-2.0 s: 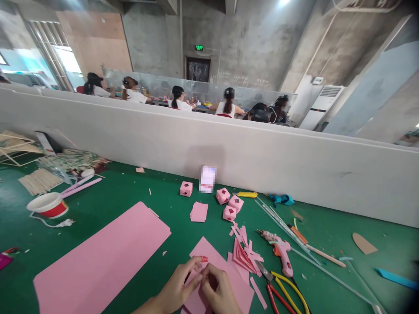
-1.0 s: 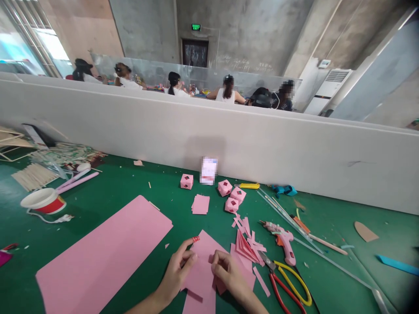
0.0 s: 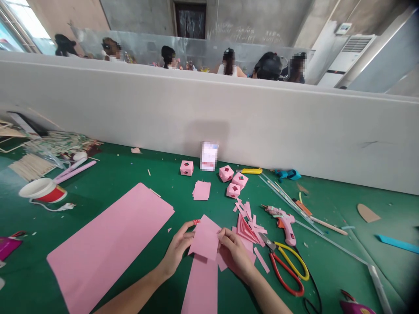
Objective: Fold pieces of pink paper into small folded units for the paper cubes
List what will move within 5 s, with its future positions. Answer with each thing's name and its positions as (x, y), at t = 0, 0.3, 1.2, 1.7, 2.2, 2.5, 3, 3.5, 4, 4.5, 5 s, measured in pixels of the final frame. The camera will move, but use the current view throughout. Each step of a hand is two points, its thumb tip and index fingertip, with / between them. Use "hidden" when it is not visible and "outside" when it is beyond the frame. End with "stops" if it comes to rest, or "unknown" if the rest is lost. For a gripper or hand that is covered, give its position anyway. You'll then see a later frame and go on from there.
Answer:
small pink paper piece: (205, 242) (206, 230) (202, 246) (200, 242) (197, 241) (198, 237) (211, 231) (206, 230) (205, 232) (201, 236) (200, 244)
left hand: (194, 234)/(199, 222) (196, 236)/(194, 214) (192, 246)/(198, 219) (201, 243)/(197, 220) (195, 236)/(195, 219) (197, 237)/(198, 222) (201, 250)/(203, 227) (203, 243)/(204, 227) (201, 240)/(198, 220) (197, 233)/(192, 220) (200, 233)/(197, 225)
right hand: (218, 235)/(221, 243) (222, 228)/(221, 237) (213, 236)/(214, 246) (213, 235)/(214, 245) (208, 258)/(204, 235) (209, 243)/(205, 242) (218, 230)/(216, 241) (215, 225)/(216, 225) (210, 231)/(211, 224) (206, 234)/(206, 240) (205, 236)/(204, 241)

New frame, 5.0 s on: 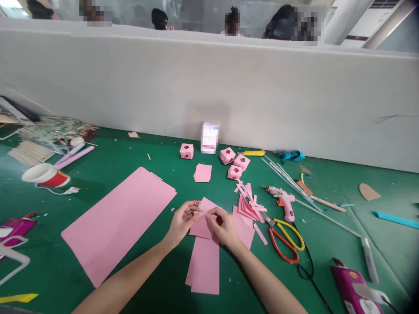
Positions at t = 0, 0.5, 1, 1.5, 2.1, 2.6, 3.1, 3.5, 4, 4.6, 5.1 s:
small pink paper piece: (202, 222) (202, 224) (200, 216) (201, 224) (205, 234) (210, 223) (205, 218) (205, 214) (202, 219) stops
left hand: (202, 212)/(199, 205) (205, 217)/(200, 208) (195, 207)/(191, 201) (201, 216)/(200, 207) (200, 226)/(206, 211) (197, 215)/(198, 203) (201, 214)/(199, 203) (194, 206)/(193, 198) (201, 215)/(195, 197) (200, 211)/(194, 198) (196, 206)/(194, 189)
right hand: (207, 215)/(206, 219) (208, 220)/(207, 222) (216, 212)/(218, 216) (208, 216)/(208, 221) (208, 223)/(207, 226) (218, 206)/(220, 215) (212, 208)/(212, 212) (216, 205)/(212, 202) (211, 210)/(207, 208) (213, 212)/(212, 206) (216, 205)/(216, 209)

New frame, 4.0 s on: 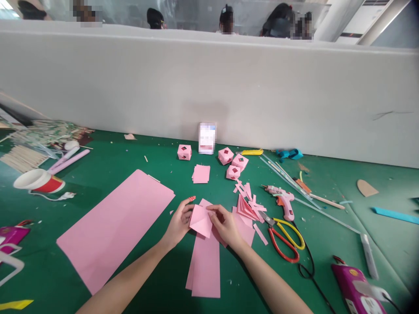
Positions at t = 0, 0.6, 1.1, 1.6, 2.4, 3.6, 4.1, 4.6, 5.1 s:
small pink paper piece: (202, 221) (202, 220) (204, 221) (207, 216) (208, 219) (211, 217) (212, 217) (220, 218) (215, 213)
left hand: (200, 218)/(194, 199) (199, 213)/(193, 199) (195, 208)/(192, 191) (203, 201)/(198, 185) (202, 201)/(200, 187) (204, 201)/(201, 187) (203, 202)/(202, 187) (200, 201)/(202, 191) (203, 202)/(210, 204)
right hand: (210, 211)/(206, 210) (212, 213)/(211, 208) (215, 207)/(215, 210) (219, 205)/(218, 202) (220, 210)/(217, 207) (222, 214)/(224, 204) (227, 221)/(226, 210) (230, 217)/(234, 205) (221, 217)/(226, 206)

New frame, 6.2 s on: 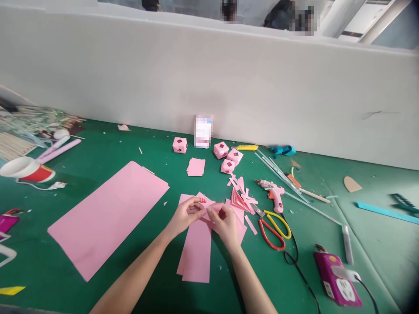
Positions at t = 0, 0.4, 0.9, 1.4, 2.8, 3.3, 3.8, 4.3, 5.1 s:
small pink paper piece: (208, 212) (209, 212) (208, 210) (204, 207) (192, 206) (188, 206) (188, 206) (188, 206) (186, 199)
left hand: (207, 211)/(204, 204) (207, 213)/(205, 204) (206, 211)/(202, 202) (201, 203)/(197, 195) (197, 199)/(195, 192) (185, 194)/(187, 187) (183, 193)/(186, 187) (181, 197)/(180, 186) (191, 202)/(188, 189)
right hand: (209, 207)/(209, 212) (209, 207)/(211, 216) (215, 204)/(214, 212) (214, 210)/(215, 217) (247, 209)/(252, 211) (238, 213)/(247, 201) (243, 206)/(245, 200) (244, 207)/(245, 203) (228, 224)/(231, 217)

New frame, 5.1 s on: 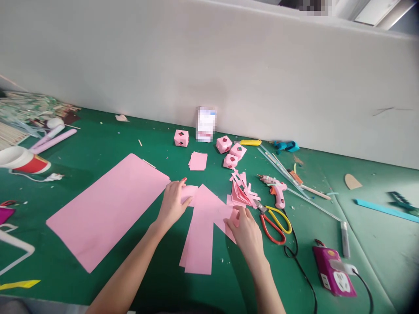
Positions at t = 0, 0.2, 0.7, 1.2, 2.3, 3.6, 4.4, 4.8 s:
small pink paper piece: (189, 194) (188, 192) (205, 204) (194, 198) (182, 185) (192, 163) (200, 157) (200, 157)
long pink paper strip: (221, 211) (221, 211) (221, 211) (221, 211) (221, 211) (216, 216) (214, 201) (201, 186)
left hand: (193, 196)/(190, 183) (191, 194)/(187, 181) (207, 208)/(204, 190) (195, 193)/(190, 182) (181, 185)/(169, 175) (190, 165)/(184, 152) (192, 167)/(194, 164) (205, 167)/(201, 159)
right hand: (230, 218)/(233, 211) (229, 218)/(231, 213) (214, 213)/(220, 199) (238, 209)/(242, 209) (246, 201)/(253, 205) (204, 211)/(209, 202) (211, 190)/(214, 182) (219, 166)/(215, 173)

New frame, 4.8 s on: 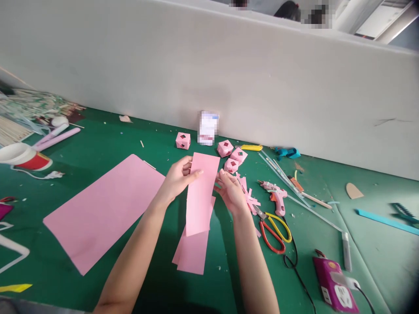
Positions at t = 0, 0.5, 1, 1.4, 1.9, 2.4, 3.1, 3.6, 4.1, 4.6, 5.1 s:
long pink paper strip: (202, 192) (200, 171) (213, 168) (212, 173) (209, 179) (210, 182) (221, 183) (222, 185) (222, 185) (223, 188) (223, 188)
left hand: (206, 172)/(202, 163) (202, 172)/(200, 163) (211, 172)/(205, 161) (209, 174)/(205, 161) (210, 174)/(204, 160) (210, 175)/(204, 160) (213, 181)/(208, 167) (212, 181)/(208, 169) (213, 181)/(208, 170) (212, 184)/(209, 171) (210, 185)/(208, 171)
right hand: (220, 171)/(216, 178) (204, 179)/(201, 173) (217, 167)/(215, 170) (215, 170)/(215, 175) (215, 170)/(215, 176) (216, 172)/(216, 178) (229, 175)/(227, 174) (231, 175)/(228, 175) (233, 175)/(229, 174) (235, 176)/(233, 178) (236, 177)/(234, 176)

